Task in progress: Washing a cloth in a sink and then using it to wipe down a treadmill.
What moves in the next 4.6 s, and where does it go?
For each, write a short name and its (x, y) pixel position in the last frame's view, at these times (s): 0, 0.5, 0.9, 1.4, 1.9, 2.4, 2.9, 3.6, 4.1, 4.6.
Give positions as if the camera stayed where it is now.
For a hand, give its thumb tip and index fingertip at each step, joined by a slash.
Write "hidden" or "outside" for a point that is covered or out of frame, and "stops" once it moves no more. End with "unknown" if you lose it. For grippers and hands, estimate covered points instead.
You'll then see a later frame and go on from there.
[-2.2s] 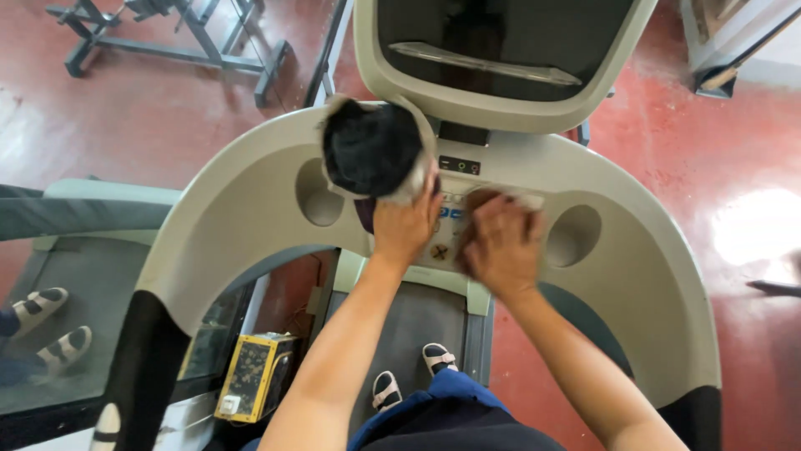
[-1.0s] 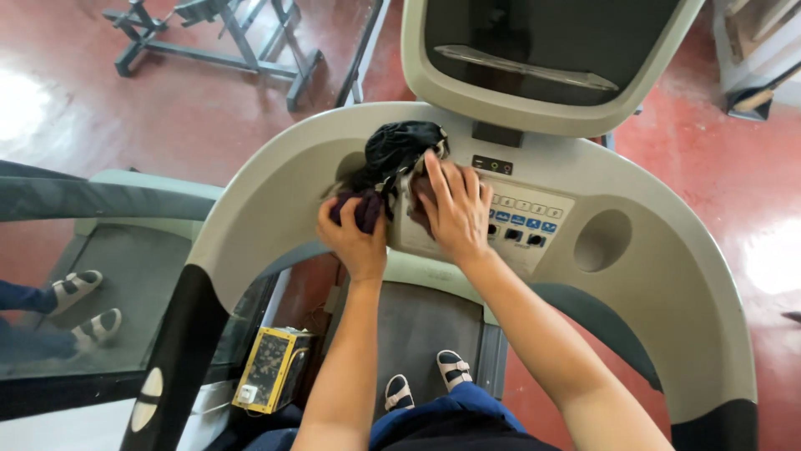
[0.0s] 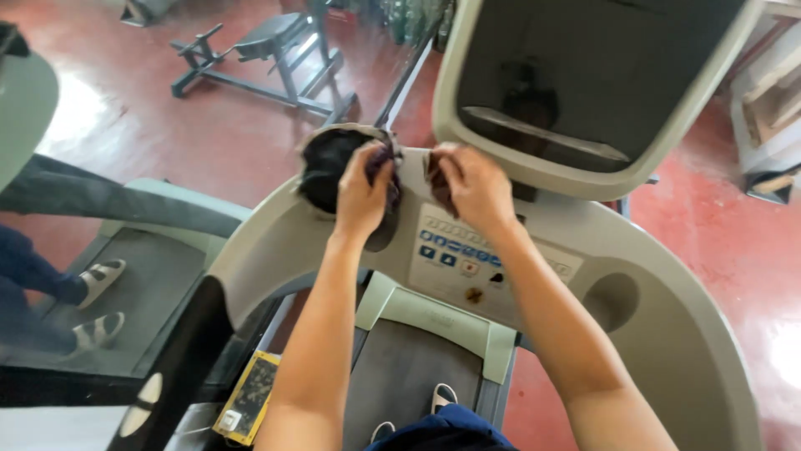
purple cloth: (383, 170) (493, 73) (503, 5) outside outside (458, 65) (494, 134) (683, 55) outside hidden
brown cloth with beige trim: (443, 179) (595, 52) outside outside outside (506, 69) (567, 144) (761, 47) outside hidden
left hand: (389, 165)/(384, 148) (534, 84)/(530, 44) (553, 11)/outside outside outside (466, 83)/(475, 45) (524, 162)/(552, 136) (734, 67)/(767, 11) outside (429, 94)/(414, 89)
right hand: (440, 165)/(437, 152) (552, 79)/(578, 26) (565, 6)/outside (685, 6)/outside outside (476, 104)/(483, 52) (535, 176)/(549, 139) (699, 75)/(764, 46) outside (410, 56)/(419, 56)

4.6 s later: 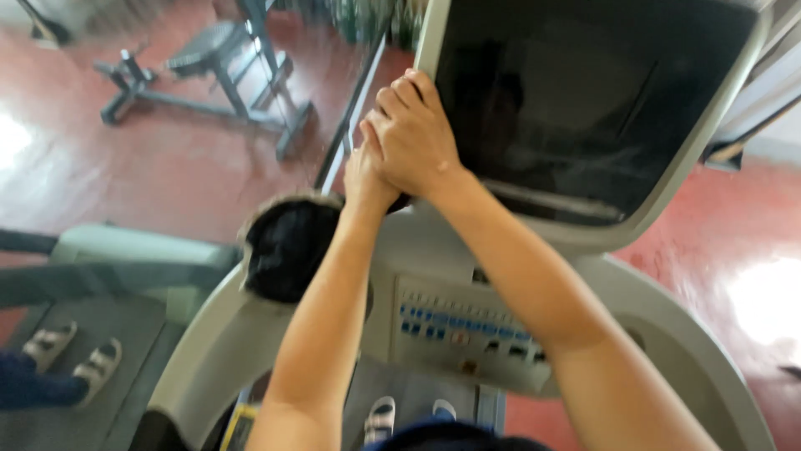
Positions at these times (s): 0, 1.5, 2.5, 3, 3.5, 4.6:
purple cloth: hidden (551, 277) (436, 348) (416, 242) (409, 247) (642, 289)
brown cloth with beige trim: hidden (637, 286) (513, 347) (487, 272) (557, 282) (611, 392)
left hand: (391, 143)/(373, 134) (610, 310)/(593, 259) (469, 378)/(476, 347) (447, 247)/(436, 219) (470, 249)/(450, 219) (705, 346)/(712, 304)
right hand: (363, 122)/(375, 116) (609, 304)/(630, 285) (482, 372)/(486, 332) (461, 292)/(467, 250) (536, 273)/(552, 243) (599, 393)/(601, 383)

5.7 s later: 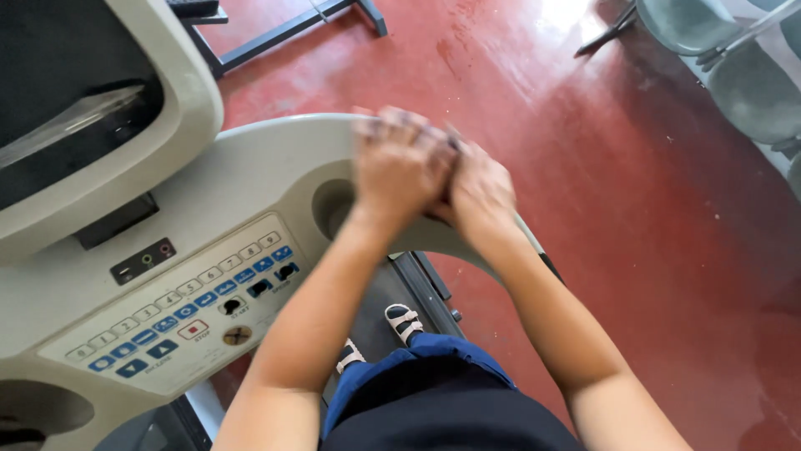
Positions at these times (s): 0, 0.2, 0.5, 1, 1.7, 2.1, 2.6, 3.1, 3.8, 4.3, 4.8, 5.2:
purple cloth: (411, 135) (364, 117) (365, 119) (394, 209) (145, 317) (83, 434) outside outside outside outside outside outside
brown cloth with beige trim: (453, 175) (403, 145) (436, 172) (458, 209) (224, 268) (139, 373) (125, 369) (152, 421) outside outside outside outside
left hand: (449, 152)/(438, 139) (394, 113)/(377, 112) (411, 125)/(393, 108) (403, 240)/(414, 209) (187, 336)/(151, 304) (143, 428)/(90, 427) outside outside outside outside outside outside
right hand: (427, 217)/(455, 138) (386, 187)/(410, 112) (427, 231)/(451, 134) (429, 256)/(427, 199) (235, 321)/(180, 292) (171, 405)/(99, 408) (138, 396)/(106, 380) (163, 417)/(120, 422) outside outside outside outside

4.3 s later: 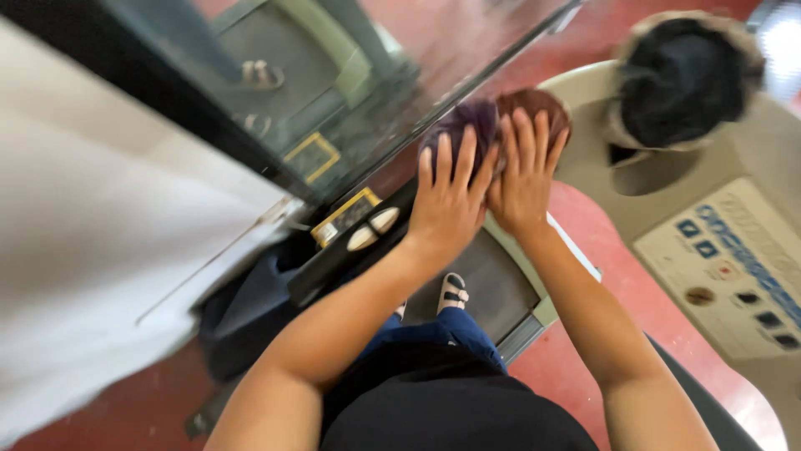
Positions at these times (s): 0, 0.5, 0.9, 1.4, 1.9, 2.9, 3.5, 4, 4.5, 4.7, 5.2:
purple cloth: (461, 135) (310, 282) (365, 236) (512, 123) (560, 104) (318, 268) (458, 161) (548, 95) (638, 72) (644, 76) (546, 150)
brown cloth with beige trim: (531, 123) (352, 245) (429, 191) (570, 117) (615, 101) (371, 242) (526, 116) (659, 63) (746, 85) (728, 105) (623, 178)
black cloth with striped beige trim: (683, 83) (683, 83) (683, 83) (683, 83) (683, 83) (683, 83) (683, 83) (760, 97) outside outside (799, 152)
left hand: (483, 195)/(497, 145) (332, 317)/(305, 272) (378, 246)/(373, 201) (511, 114)/(518, 80) (593, 133)/(569, 75) (342, 272)/(318, 238) (462, 158)/(479, 123) (583, 97)/(606, 40) (647, 138)/(736, 48) (686, 107)/(731, 74) (553, 182)/(591, 171)
right hand: (498, 160)/(501, 120) (334, 286)/(322, 269) (412, 230)/(390, 198) (542, 164)/(554, 89) (549, 126)/(617, 75) (338, 268)/(346, 246) (492, 132)/(501, 94) (629, 71)/(668, 40) (705, 102)/(760, 64) (675, 125)/(740, 81) (577, 195)/(624, 161)

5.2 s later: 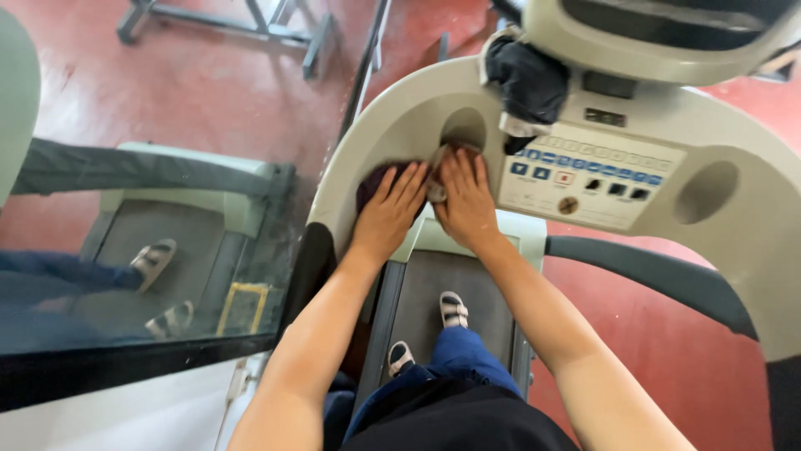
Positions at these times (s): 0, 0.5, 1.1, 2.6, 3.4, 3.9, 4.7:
purple cloth: (386, 188) (507, 204) (570, 158) outside (773, 136) (767, 204) hidden
brown cloth with beige trim: (453, 169) (572, 214) (653, 165) outside (793, 196) (786, 249) (745, 176)
left hand: (410, 206)/(427, 181) (507, 222)/(510, 175) (608, 183)/(618, 146) outside outside (758, 226)/(783, 216) (664, 215)/(657, 206)
right hand: (435, 201)/(443, 158) (578, 227)/(567, 181) (626, 179)/(633, 137) (793, 325)/outside (720, 204)/(799, 175) (724, 272)/outside (700, 229)/(726, 149)

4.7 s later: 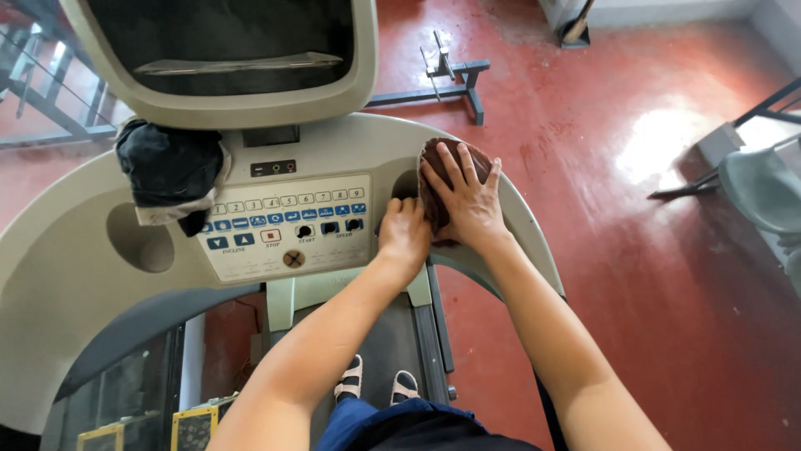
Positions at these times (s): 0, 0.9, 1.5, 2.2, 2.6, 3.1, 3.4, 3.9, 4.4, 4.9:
purple cloth: hidden (302, 181) (309, 154) outside outside outside (105, 41) outside outside outside
brown cloth with beige trim: (453, 182) (417, 167) (377, 156) outside outside outside (144, 8) outside outside outside
left hand: (424, 231)/(420, 222) (328, 210)/(308, 169) (335, 167)/(326, 150) outside outside outside (157, 78)/(97, 23) outside outside outside
right hand: (445, 238)/(423, 164) (373, 212)/(385, 142) (354, 178)/(352, 139) outside outside outside (138, 66)/outside outside outside outside

